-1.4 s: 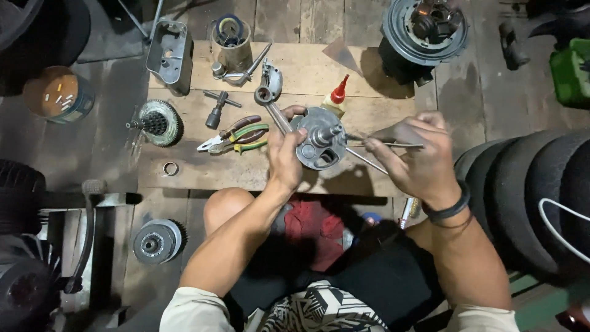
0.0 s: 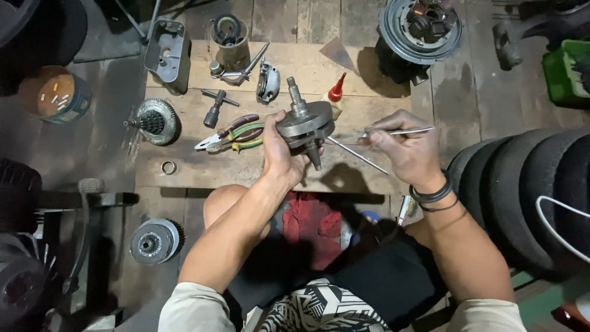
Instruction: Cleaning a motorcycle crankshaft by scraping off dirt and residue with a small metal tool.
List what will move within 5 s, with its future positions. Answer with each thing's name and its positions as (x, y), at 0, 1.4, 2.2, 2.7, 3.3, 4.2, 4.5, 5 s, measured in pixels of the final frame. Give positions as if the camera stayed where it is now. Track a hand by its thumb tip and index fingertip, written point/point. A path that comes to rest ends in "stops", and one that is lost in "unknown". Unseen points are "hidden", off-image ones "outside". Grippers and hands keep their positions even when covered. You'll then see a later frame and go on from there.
metal crankshaft with connecting rod: (305, 126) (315, 134) (310, 132) stops
small flat metal scraper: (385, 133) (368, 147) (367, 138) (359, 141) (362, 146) (344, 151) (343, 161) (341, 156)
left hand: (284, 111)/(302, 120) (295, 116)/(303, 124) (290, 117)/(301, 124) (288, 119)/(299, 125) (291, 116)/(302, 121) (298, 114)/(304, 124) (296, 116)/(291, 118) (300, 108)/(283, 115)
right hand: (363, 134)/(364, 136) (348, 145)/(347, 141) (344, 134)/(349, 136) (342, 136)/(343, 133) (340, 143)/(343, 140) (335, 147)/(332, 146) (327, 158)/(327, 157) (329, 152)/(330, 152)

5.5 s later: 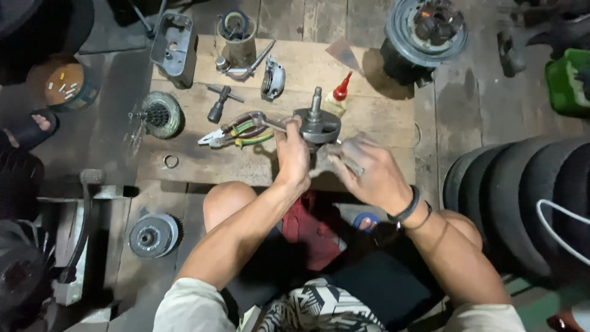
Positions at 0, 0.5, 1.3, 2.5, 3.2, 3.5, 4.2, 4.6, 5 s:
metal crankshaft with connecting rod: (315, 129) (315, 129) (312, 126) (311, 131) (318, 136) (320, 136) (322, 141) stops
small flat metal scraper: (345, 160) (346, 156) (344, 156) (367, 150) (369, 152) (380, 137) (382, 150) (381, 153) (377, 152)
left hand: (302, 110)/(283, 119) (303, 109)/(284, 117) (299, 111)/(285, 115) (287, 117)/(301, 121) (295, 119)/(308, 126) (300, 121)/(314, 130) (303, 117)/(312, 130) (305, 119)/(316, 132) (306, 119)/(318, 132)
right hand: (332, 156)/(337, 158) (332, 151)/(336, 153) (330, 155)/(330, 153) (357, 152)/(351, 151) (357, 155)/(352, 150) (365, 137)/(362, 133) (363, 148)/(362, 148) (363, 155)/(359, 153) (359, 155)/(358, 151)

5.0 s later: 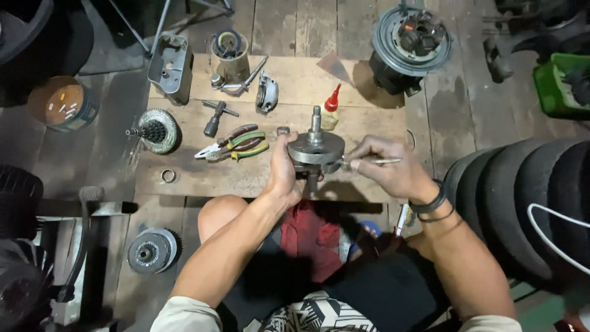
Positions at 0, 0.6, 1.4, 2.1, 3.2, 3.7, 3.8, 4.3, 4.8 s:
small flat metal scraper: (369, 161) (371, 153) (371, 156) (367, 169) (357, 165) (367, 162) (368, 161) (358, 158) (362, 153)
left hand: (298, 132)/(310, 144) (296, 131)/(310, 140) (293, 130)/(307, 142) (295, 130)/(309, 141) (291, 131)/(310, 141) (295, 132)/(312, 139) (295, 132)/(312, 140) (289, 131)/(304, 139) (295, 136)/(301, 135)
right hand: (350, 165)/(350, 160) (354, 154)/(355, 149) (357, 157)/(355, 151) (349, 170)/(346, 167) (348, 169)/(348, 167) (354, 164)/(350, 163) (354, 164)/(350, 161) (371, 159)/(362, 148) (354, 154)/(354, 150)

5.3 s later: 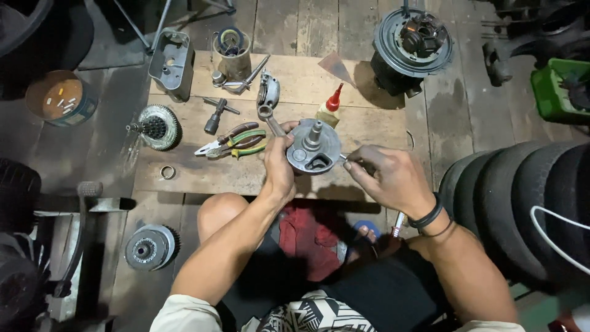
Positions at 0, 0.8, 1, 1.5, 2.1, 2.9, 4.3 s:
metal crankshaft with connecting rod: (313, 148) (310, 142) (311, 145) (314, 151) (315, 151) (317, 155) (320, 166)
small flat metal scraper: (360, 163) (358, 159) (355, 163) (363, 165) (364, 163) (368, 158) (367, 175)
left hand: (286, 137)/(293, 125) (287, 138)/(289, 119) (289, 141)/(292, 122) (290, 133)/(302, 128) (296, 135)/(307, 140) (301, 138)/(310, 143) (303, 147)/(316, 134)
right hand: (351, 165)/(350, 162) (353, 157)/(357, 156) (346, 162)/(352, 159) (347, 158)/(357, 161) (349, 163)/(356, 170) (358, 159)/(364, 159) (356, 177)/(355, 182)

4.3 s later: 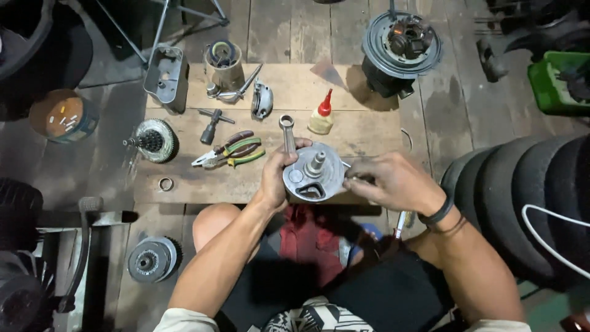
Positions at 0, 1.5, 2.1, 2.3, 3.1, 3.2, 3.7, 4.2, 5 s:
metal crankshaft with connecting rod: (313, 172) (318, 192) (308, 162) (308, 161) (309, 155) (309, 154) (310, 157) (310, 158) (306, 155)
small flat metal scraper: (360, 179) (362, 175) (352, 162) (348, 162) (345, 158) (343, 157) (347, 161) (347, 155) (346, 148)
left hand: (295, 154)/(309, 140) (303, 178)/(315, 159) (287, 144)/(294, 143) (290, 145)/(302, 149) (292, 136)/(307, 150) (291, 136)/(309, 150) (292, 134)/(313, 149) (293, 137)/(314, 152) (289, 131)/(313, 144)
right hand: (348, 182)/(348, 186) (352, 176)/(353, 180) (345, 163)/(351, 163) (340, 163)/(354, 170) (344, 158)/(352, 159) (342, 159)/(350, 161) (342, 161)/(348, 160) (351, 154)/(357, 156) (349, 147)/(349, 148)

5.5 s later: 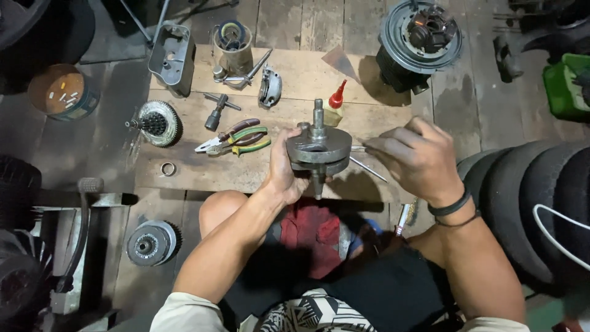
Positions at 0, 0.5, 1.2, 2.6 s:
small flat metal scraper: (363, 148) (362, 147) (360, 139) (360, 133)
right hand: (373, 146)/(372, 144) (373, 144)/(374, 143) (362, 140)/(361, 141) (372, 135)/(367, 135)

